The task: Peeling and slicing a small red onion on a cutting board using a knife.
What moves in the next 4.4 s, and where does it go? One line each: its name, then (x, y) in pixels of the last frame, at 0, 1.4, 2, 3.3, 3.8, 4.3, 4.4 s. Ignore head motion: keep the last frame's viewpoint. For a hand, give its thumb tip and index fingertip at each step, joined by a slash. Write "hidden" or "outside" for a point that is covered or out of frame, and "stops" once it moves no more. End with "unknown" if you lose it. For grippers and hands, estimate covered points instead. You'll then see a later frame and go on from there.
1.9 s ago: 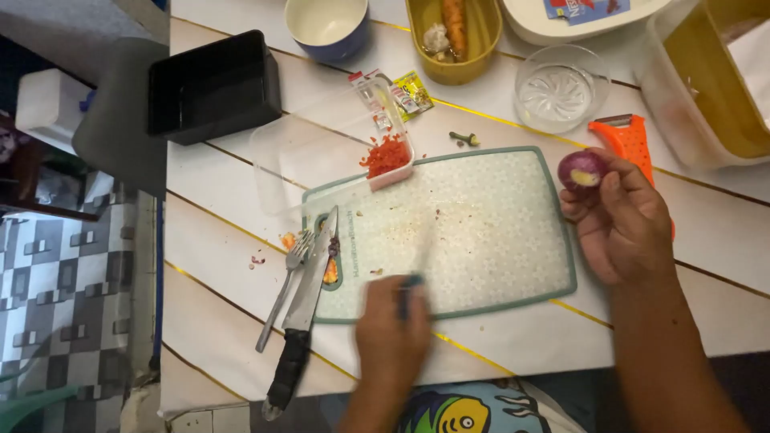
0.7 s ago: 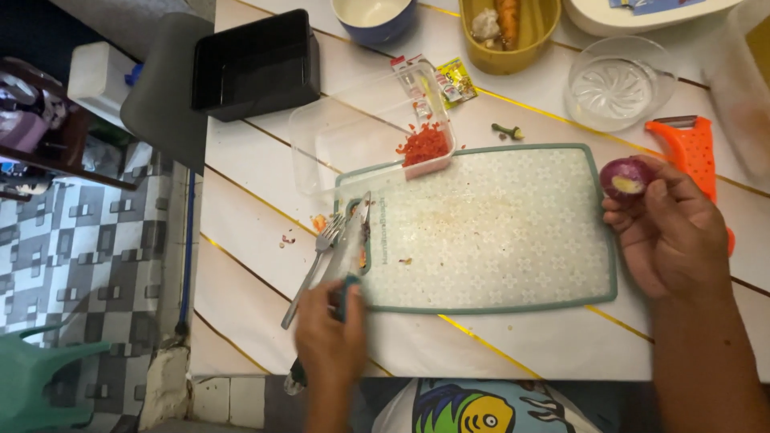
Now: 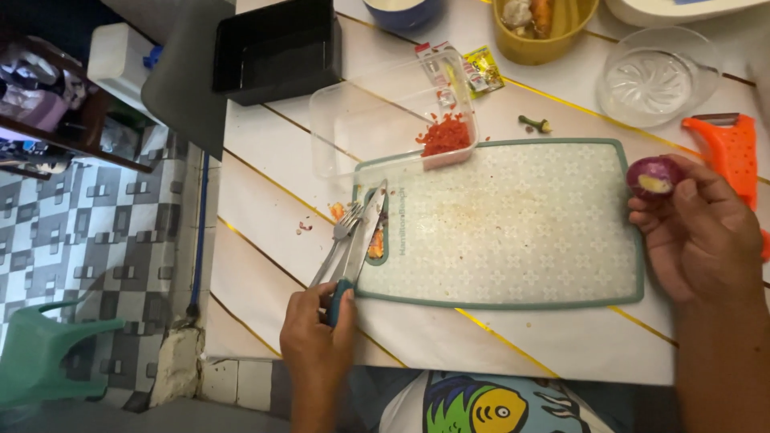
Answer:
small red onion: (653, 178) (630, 211) (625, 222) (517, 223) (489, 207) stops
small knife with teal handle: (351, 272) (386, 252) (474, 219) (396, 273) (381, 270) stops
left hand: (345, 296)/(335, 286) (371, 272)/(380, 253) (461, 227)/(473, 217) (382, 277)/(397, 265) (375, 280)/(382, 264) stops
right hand: (682, 184)/(674, 161) (655, 182)/(616, 185) (641, 194)/(606, 192) (511, 219)/(506, 207) (510, 194)/(500, 169) (493, 210)/(495, 192) (504, 205)/(501, 194)

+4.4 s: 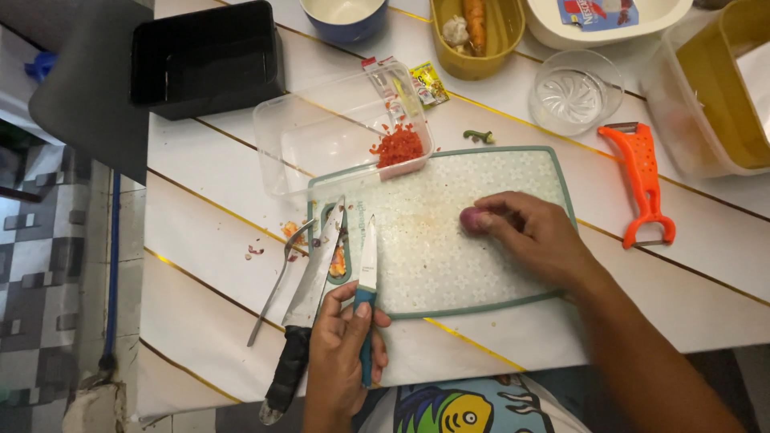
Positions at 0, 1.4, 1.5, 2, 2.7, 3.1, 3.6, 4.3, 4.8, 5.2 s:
small red onion: (473, 220) (480, 242) (481, 242) (479, 220) (485, 212) (474, 229) (477, 221) stops
small knife with teal handle: (367, 290) (386, 285) (393, 284) (394, 281) (427, 263) (424, 263) (432, 261) (376, 261) (399, 293) (353, 270)
left hand: (364, 301)/(364, 286) (394, 304)/(384, 281) (401, 302)/(391, 277) (399, 298)/(389, 273) (436, 279)/(426, 258) (431, 279)/(424, 259) (440, 281)/(428, 255) (387, 283)/(371, 255) (396, 318)/(398, 286) (363, 291)/(351, 267)
right hand: (483, 216)/(476, 205) (474, 269)/(480, 221) (474, 270)/(481, 222) (492, 210)/(483, 202) (491, 233)/(487, 193) (481, 212)/(480, 218) (483, 237)/(480, 209) (504, 218)/(510, 198) (415, 271)/(404, 266) (519, 175)/(524, 171)

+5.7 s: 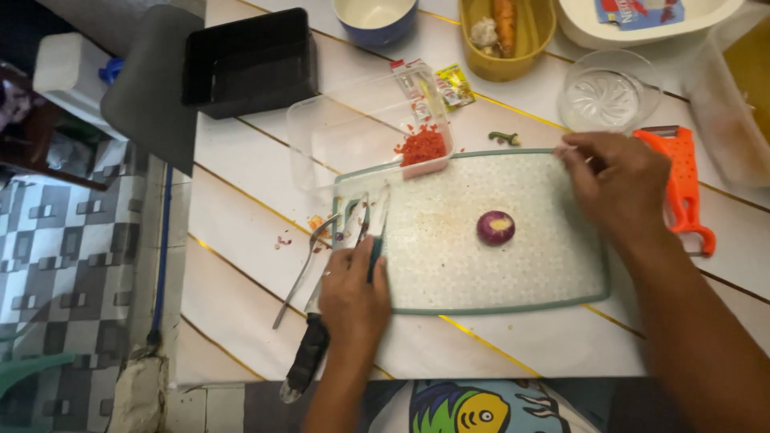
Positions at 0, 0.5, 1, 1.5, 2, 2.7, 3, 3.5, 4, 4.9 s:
large knife with black handle: (316, 322) (325, 287) (310, 284) (318, 347) (224, 386) (143, 426) (156, 422) (209, 393) (217, 398) (219, 364)
left hand: (379, 261)/(370, 238) (323, 301)/(302, 287) (310, 330)/(310, 297) (301, 363)/(304, 340) (191, 420)/(203, 414) outside outside (206, 420)/(205, 417) (202, 428)/(204, 411) (232, 409)/(226, 387)
right hand: (564, 148)/(566, 139) (501, 261)/(494, 203) (489, 265)/(484, 216) (484, 271)/(479, 221) (390, 324)/(385, 297) (299, 289)/(269, 285) (304, 284)/(271, 278) (269, 294)/(265, 293) (244, 361)/(243, 370) (268, 308)/(279, 306)

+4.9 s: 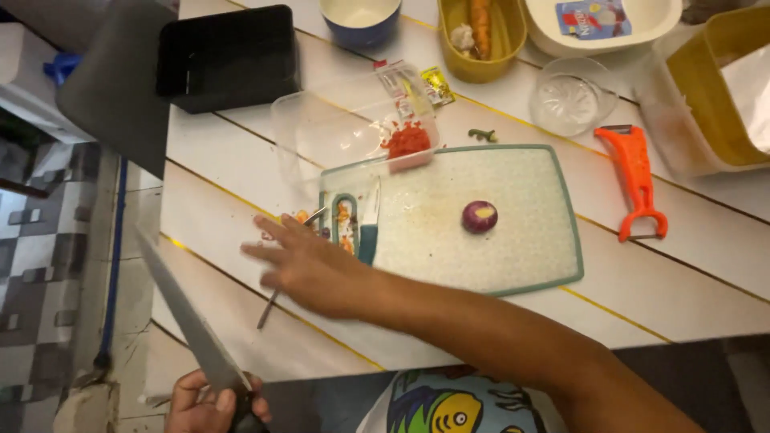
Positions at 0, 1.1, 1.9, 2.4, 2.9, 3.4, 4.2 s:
large knife with black handle: (211, 355) (470, 253) (479, 251) (476, 255) stops
left hand: (228, 401)/(219, 379) (457, 304)/(457, 279) (460, 311)/(463, 266) (458, 307)/(464, 295) stops
right hand: (268, 290)/(278, 289) (502, 230)/(505, 206) (496, 232)/(505, 202) (493, 230)/(498, 208) (491, 230)/(498, 210) (481, 137)/(513, 174) (467, 135)/(508, 168)

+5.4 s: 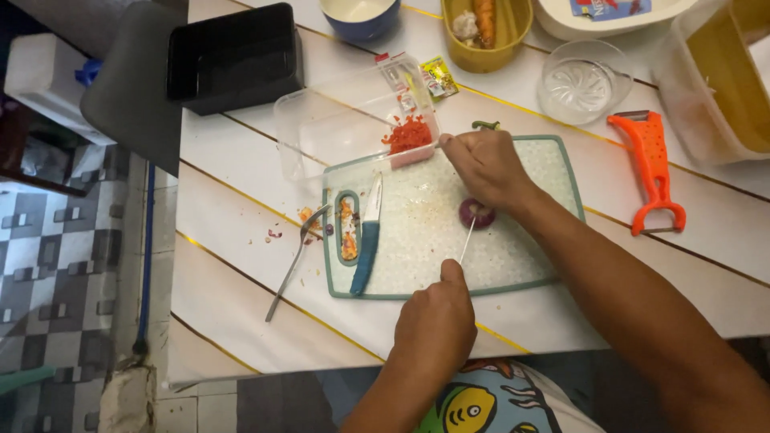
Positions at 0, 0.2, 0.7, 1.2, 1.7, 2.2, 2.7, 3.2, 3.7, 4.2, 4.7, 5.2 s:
small red onion: (476, 213) (476, 213) (482, 220) (485, 210) (493, 209) (527, 212) (516, 212) (512, 207) (503, 206) (503, 206) (508, 212) (495, 197)
large knife with black handle: (464, 248) (463, 247) (464, 252) (463, 247) (460, 249) (452, 263) (448, 269) (449, 271) (413, 269) (411, 270) (419, 272) (422, 271)
left hand: (442, 308)/(453, 293) (443, 303)/(453, 294) (438, 305)/(453, 294) (441, 297)/(452, 293) (442, 304)/(452, 299) (447, 294)/(443, 302) (446, 294)/(436, 305) (444, 301)/(434, 310) (416, 290)/(407, 299) (415, 291)/(403, 299) (423, 292)/(411, 300) (425, 294)/(416, 298)
right hand: (445, 137)/(480, 163) (442, 140)/(475, 168) (467, 230)/(483, 201) (476, 228)/(483, 203) (482, 221)/(488, 201) (541, 193)/(518, 197) (529, 193)/(508, 192) (509, 217)/(500, 188) (502, 219)/(497, 187) (510, 210)/(496, 188) (513, 226)/(501, 193) (506, 199)/(500, 186)

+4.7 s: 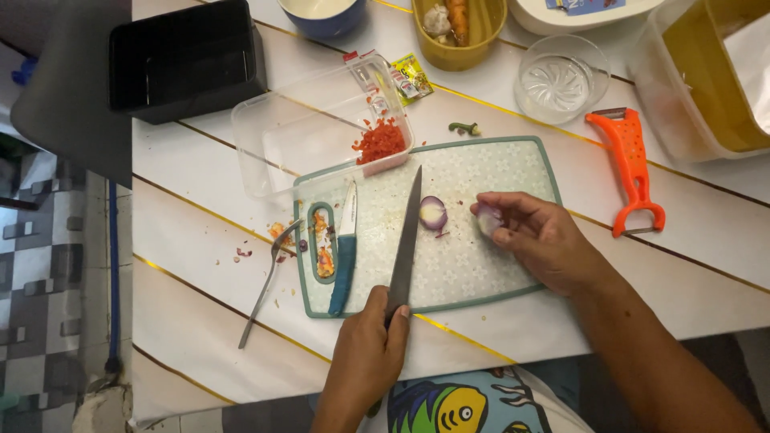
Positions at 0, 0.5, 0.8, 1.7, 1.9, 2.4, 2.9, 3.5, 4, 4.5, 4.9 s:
small red onion: (490, 219) (476, 203) stops
large knife with black handle: (399, 287) (402, 285) (409, 281) (459, 251) (450, 248) (446, 241) (445, 250) (444, 248) (441, 250) (455, 249) (455, 248)
left hand: (404, 309)/(392, 319) (406, 311)/(397, 315) (413, 307)/(402, 314) (448, 287)/(448, 289) (444, 282)/(441, 286) (446, 277)/(440, 235) (437, 288)/(440, 255) (442, 281)/(436, 252) (436, 284)/(440, 260) (438, 292)/(448, 259) (443, 290)/(448, 282)
right hand: (496, 235)/(482, 198) (487, 205)/(480, 191) (488, 211)/(481, 181) (482, 217)/(488, 193) (484, 217)/(486, 191) (476, 219)/(477, 179) (477, 218)/(483, 187) (470, 226)/(475, 183) (476, 221)/(476, 182) (478, 223)/(490, 191) (480, 221)/(484, 187)

